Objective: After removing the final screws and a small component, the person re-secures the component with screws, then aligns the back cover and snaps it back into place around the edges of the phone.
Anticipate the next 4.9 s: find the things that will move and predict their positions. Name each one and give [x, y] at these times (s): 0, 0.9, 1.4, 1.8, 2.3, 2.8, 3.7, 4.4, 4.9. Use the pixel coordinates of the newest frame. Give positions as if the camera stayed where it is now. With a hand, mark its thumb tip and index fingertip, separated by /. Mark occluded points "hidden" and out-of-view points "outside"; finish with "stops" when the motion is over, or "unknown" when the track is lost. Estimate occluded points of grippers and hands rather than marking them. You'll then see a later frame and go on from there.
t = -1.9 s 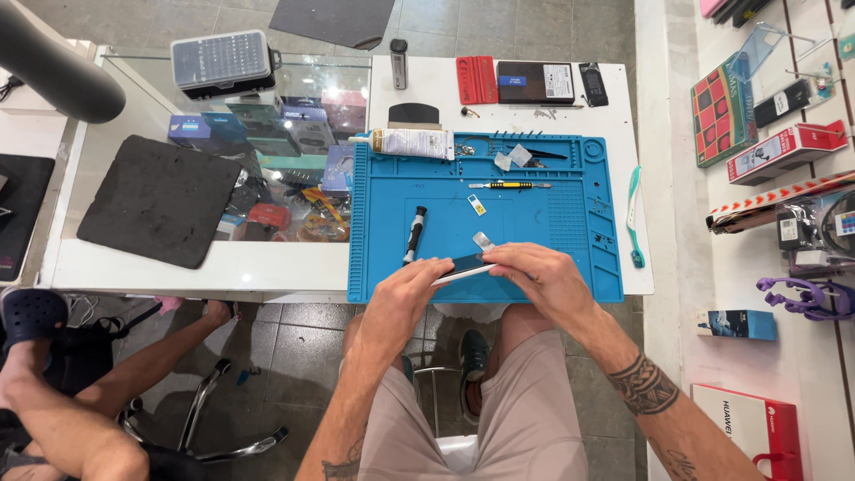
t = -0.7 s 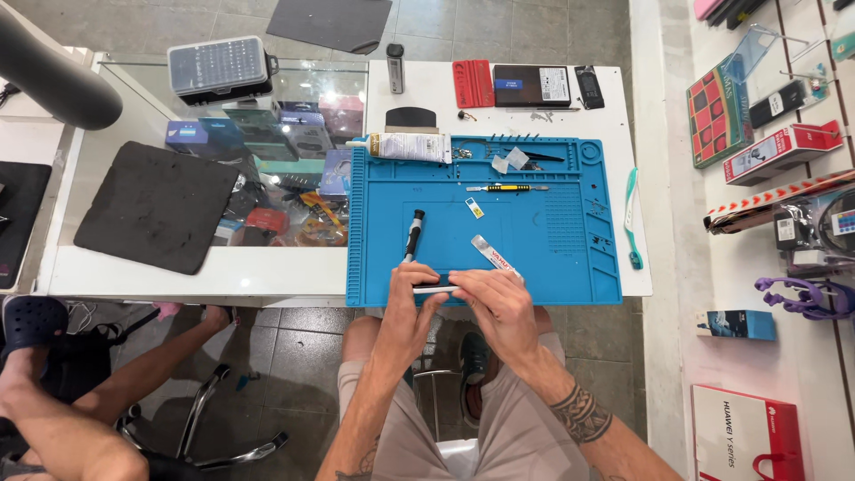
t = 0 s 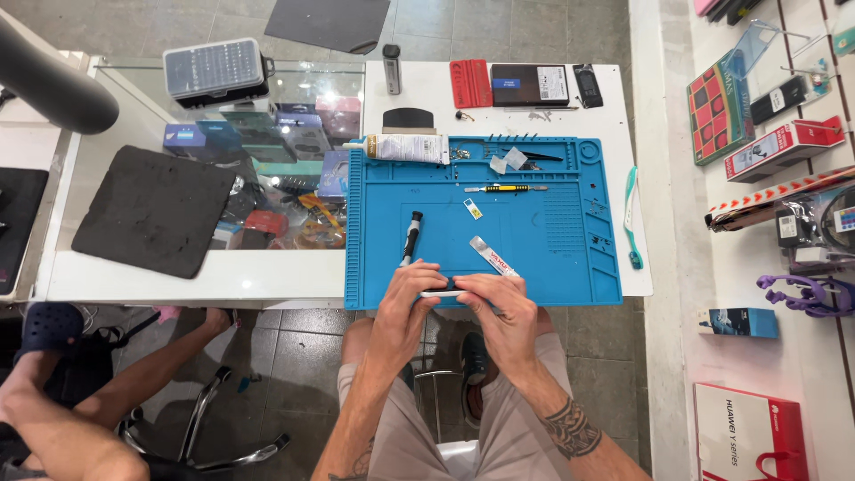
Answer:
white smartphone: [444, 290] [448, 284] [455, 276] [467, 265] [466, 272] [466, 288] [462, 281] [475, 279] [468, 283]
left hand: [440, 296]/[448, 283] [448, 305]/[450, 290] [448, 282]/[456, 267] [461, 265]/[467, 253] [460, 279]/[474, 262] [462, 295]/[479, 277] [428, 290]/[434, 277] [443, 283]/[450, 275] [447, 288]/[453, 277]
right hand: [459, 294]/[454, 283] [451, 297]/[448, 288] [462, 282]/[457, 268] [486, 257]/[470, 254] [474, 275]/[466, 267] [474, 294]/[478, 289] [499, 281]/[491, 271] [526, 277]/[511, 254] [509, 287]/[490, 277]

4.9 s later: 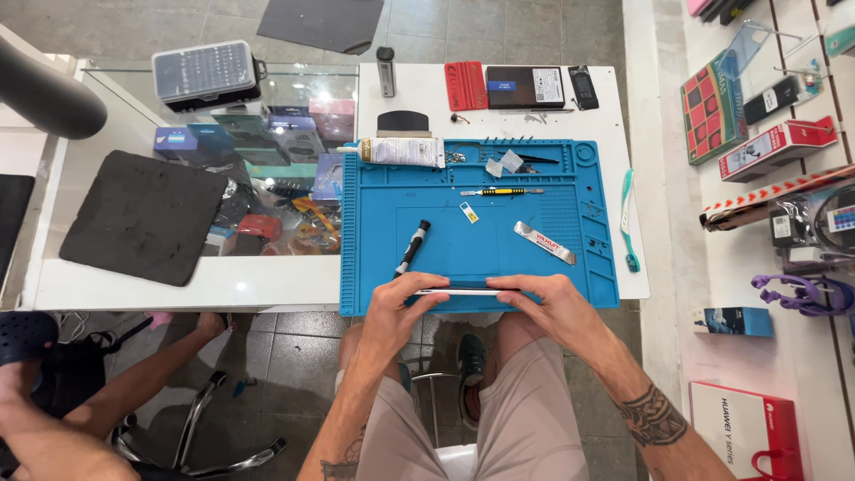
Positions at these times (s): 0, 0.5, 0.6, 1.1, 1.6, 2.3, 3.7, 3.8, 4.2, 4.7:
white smartphone: [465, 290] [465, 289] [464, 290] [460, 290] [447, 292] [479, 292] [521, 270] [522, 262] [503, 252] [479, 218]
left hand: [444, 295]/[450, 284] [448, 295]/[454, 285] [448, 295]/[454, 285] [446, 296]/[454, 287] [428, 298]/[442, 285] [458, 300]/[472, 285] [506, 292]/[509, 273] [506, 285]/[510, 267] [459, 272]/[470, 250] [497, 288]/[440, 209]
right hand: [506, 294]/[487, 284] [488, 295]/[482, 288] [480, 296]/[485, 291] [454, 297]/[481, 291] [450, 298]/[451, 292] [500, 306]/[481, 283] [504, 302]/[552, 233] [503, 294]/[526, 235] [537, 239]/[485, 219] [512, 199]/[464, 191]

